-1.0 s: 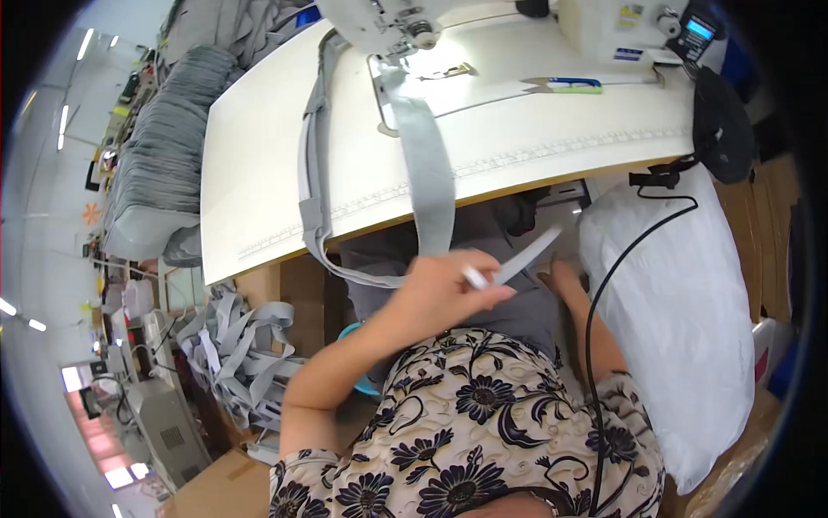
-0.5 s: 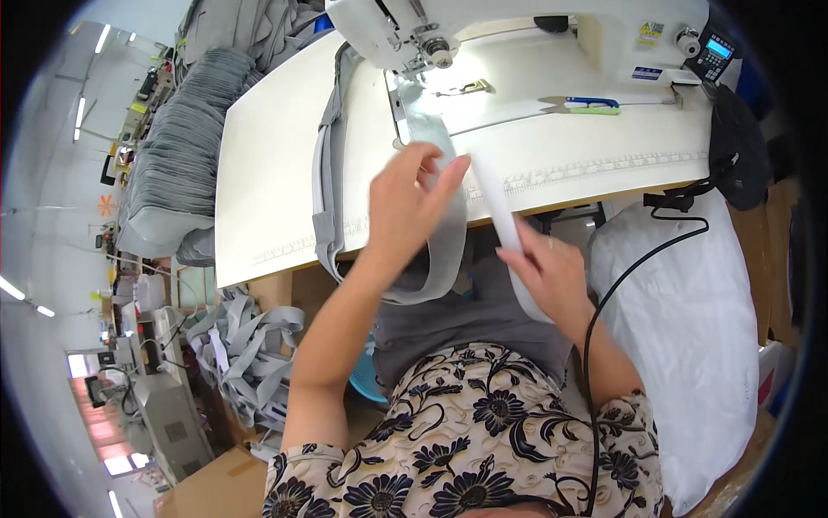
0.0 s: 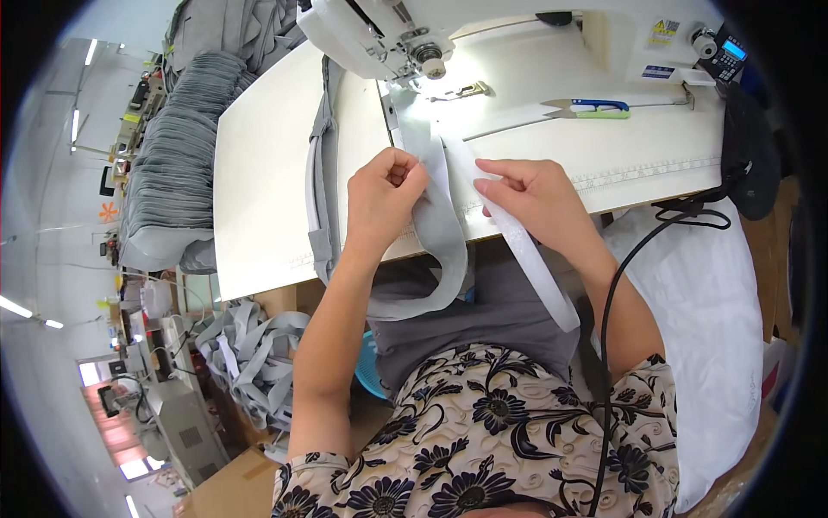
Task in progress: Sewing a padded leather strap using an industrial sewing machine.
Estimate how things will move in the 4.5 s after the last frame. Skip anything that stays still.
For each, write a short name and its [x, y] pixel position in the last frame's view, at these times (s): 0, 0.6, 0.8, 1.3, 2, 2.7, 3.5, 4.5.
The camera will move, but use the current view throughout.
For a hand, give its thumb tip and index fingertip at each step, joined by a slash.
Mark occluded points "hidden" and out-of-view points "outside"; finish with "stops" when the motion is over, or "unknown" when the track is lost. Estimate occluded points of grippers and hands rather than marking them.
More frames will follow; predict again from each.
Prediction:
grey leather strap: [442, 233] [446, 233] [447, 236] [457, 246] [463, 268] [444, 231] [446, 234] [439, 270]
white padding strip: [517, 242] [494, 243] [485, 243] [499, 242] [500, 287] [491, 292] [487, 302] [483, 334]
left hand: [421, 171]/[419, 172] [431, 175]/[428, 179] [434, 176]/[430, 179] [465, 313]/[445, 309] [486, 322]/[454, 336] [458, 270]/[450, 265] [453, 275]/[448, 274] [422, 236]/[411, 236]
right hand: [484, 185]/[482, 163] [454, 159]/[456, 141] [437, 142]/[439, 130] [458, 186]/[454, 151] [476, 244]/[459, 209] [467, 251]/[454, 206] [462, 251]/[467, 251] [472, 276]/[459, 251]

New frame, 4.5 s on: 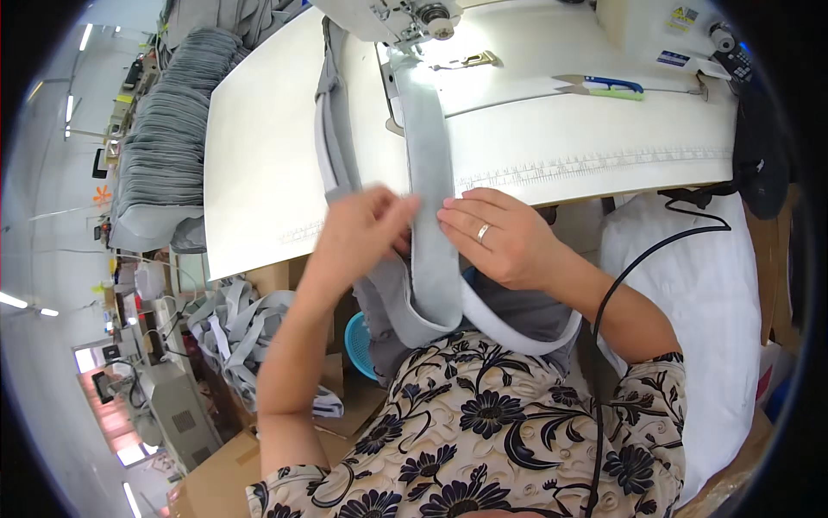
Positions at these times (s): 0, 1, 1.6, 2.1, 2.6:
grey leather strap: [435, 246] [435, 242] [435, 234] [428, 170] [449, 232]
white padding strip: [481, 315] [484, 314] [486, 282] [489, 205] [490, 184]
left hand: [417, 208]/[406, 209] [425, 99]/[379, 77] [434, 169]/[398, 125] [379, 158]/[365, 112] [446, 328]/[442, 318]
right hand: [471, 252]/[457, 225] [477, 254]/[465, 226] [474, 223]/[462, 198] [447, 128]/[434, 115] [466, 265]/[474, 266]

